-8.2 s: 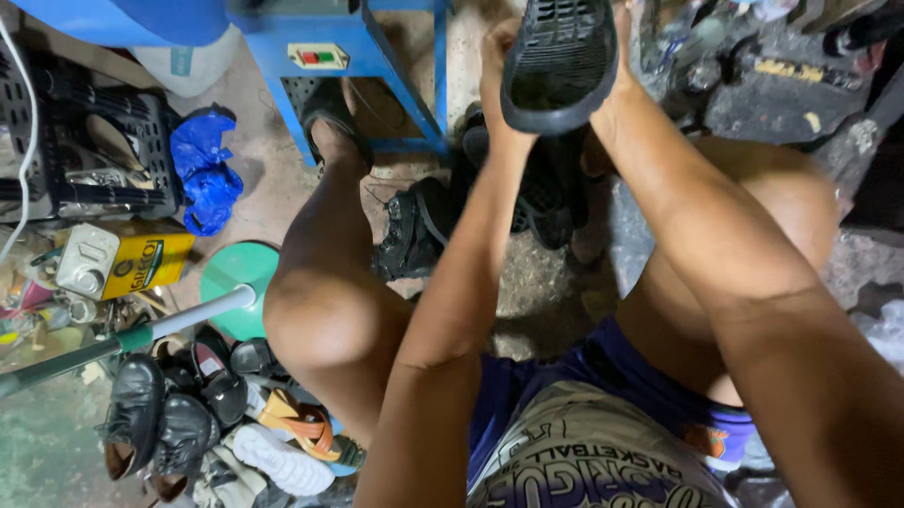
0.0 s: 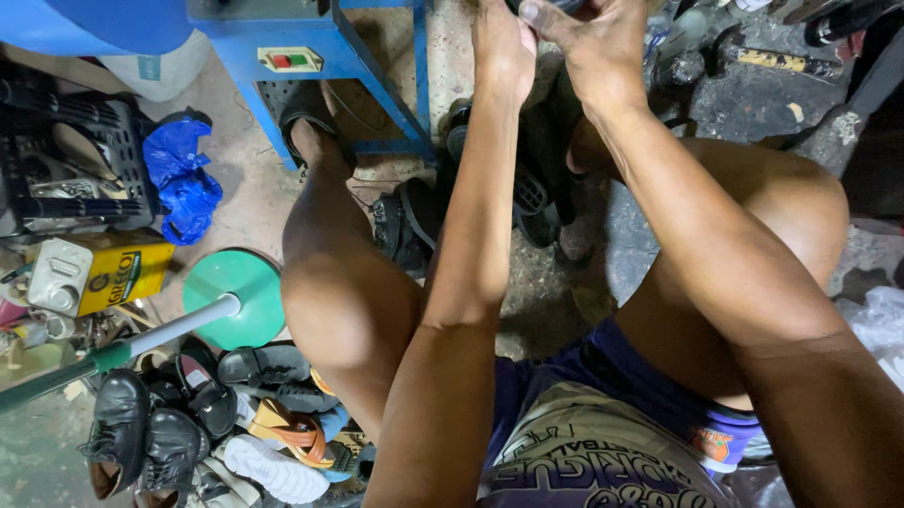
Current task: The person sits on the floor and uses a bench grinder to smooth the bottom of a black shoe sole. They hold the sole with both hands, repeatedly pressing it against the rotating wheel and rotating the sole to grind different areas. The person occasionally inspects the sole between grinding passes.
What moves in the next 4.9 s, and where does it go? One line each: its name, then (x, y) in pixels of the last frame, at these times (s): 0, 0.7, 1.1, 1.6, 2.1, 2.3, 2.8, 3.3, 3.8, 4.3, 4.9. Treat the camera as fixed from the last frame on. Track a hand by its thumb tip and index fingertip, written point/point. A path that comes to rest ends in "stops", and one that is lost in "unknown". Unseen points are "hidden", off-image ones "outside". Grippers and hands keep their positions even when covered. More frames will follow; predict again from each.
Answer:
black rubber shoe sole: (548, 6) (574, 361) (594, 364) (609, 377) (530, 320) (540, 300) (585, 292) (563, 109) outside outside outside
left hand: outside (616, 413)/(594, 383) (660, 488)/(634, 386) (624, 504)/(639, 354) (430, 299)/(623, 328) (444, 316)/(604, 270) (730, 445)/(718, 387) (505, 102)/(565, 112) outside outside outside
right hand: (525, 7)/outside (881, 416)/(761, 324) (756, 422)/(747, 370) (795, 333)/(766, 357) (711, 453)/(606, 393) (703, 409)/(609, 342) (791, 264)/(708, 264) (671, 139)/(621, 177) outside/(551, 16) (554, 23)/(539, 43) (551, 14)/(544, 15)

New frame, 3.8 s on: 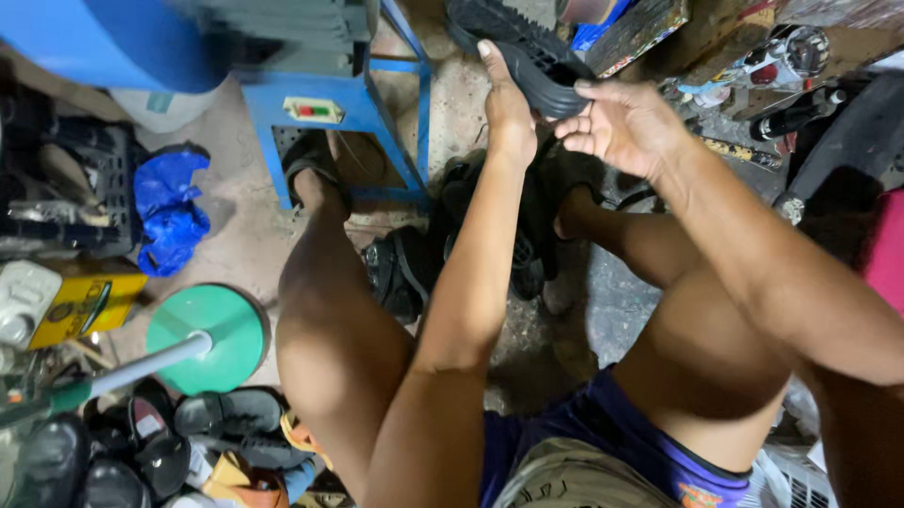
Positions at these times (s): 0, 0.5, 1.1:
left hand: (483, 47)/(535, 58) (480, 43)/(521, 51) (483, 37)/(524, 35)
right hand: (584, 82)/(559, 97) (560, 103)/(545, 118) (560, 96)/(550, 95)

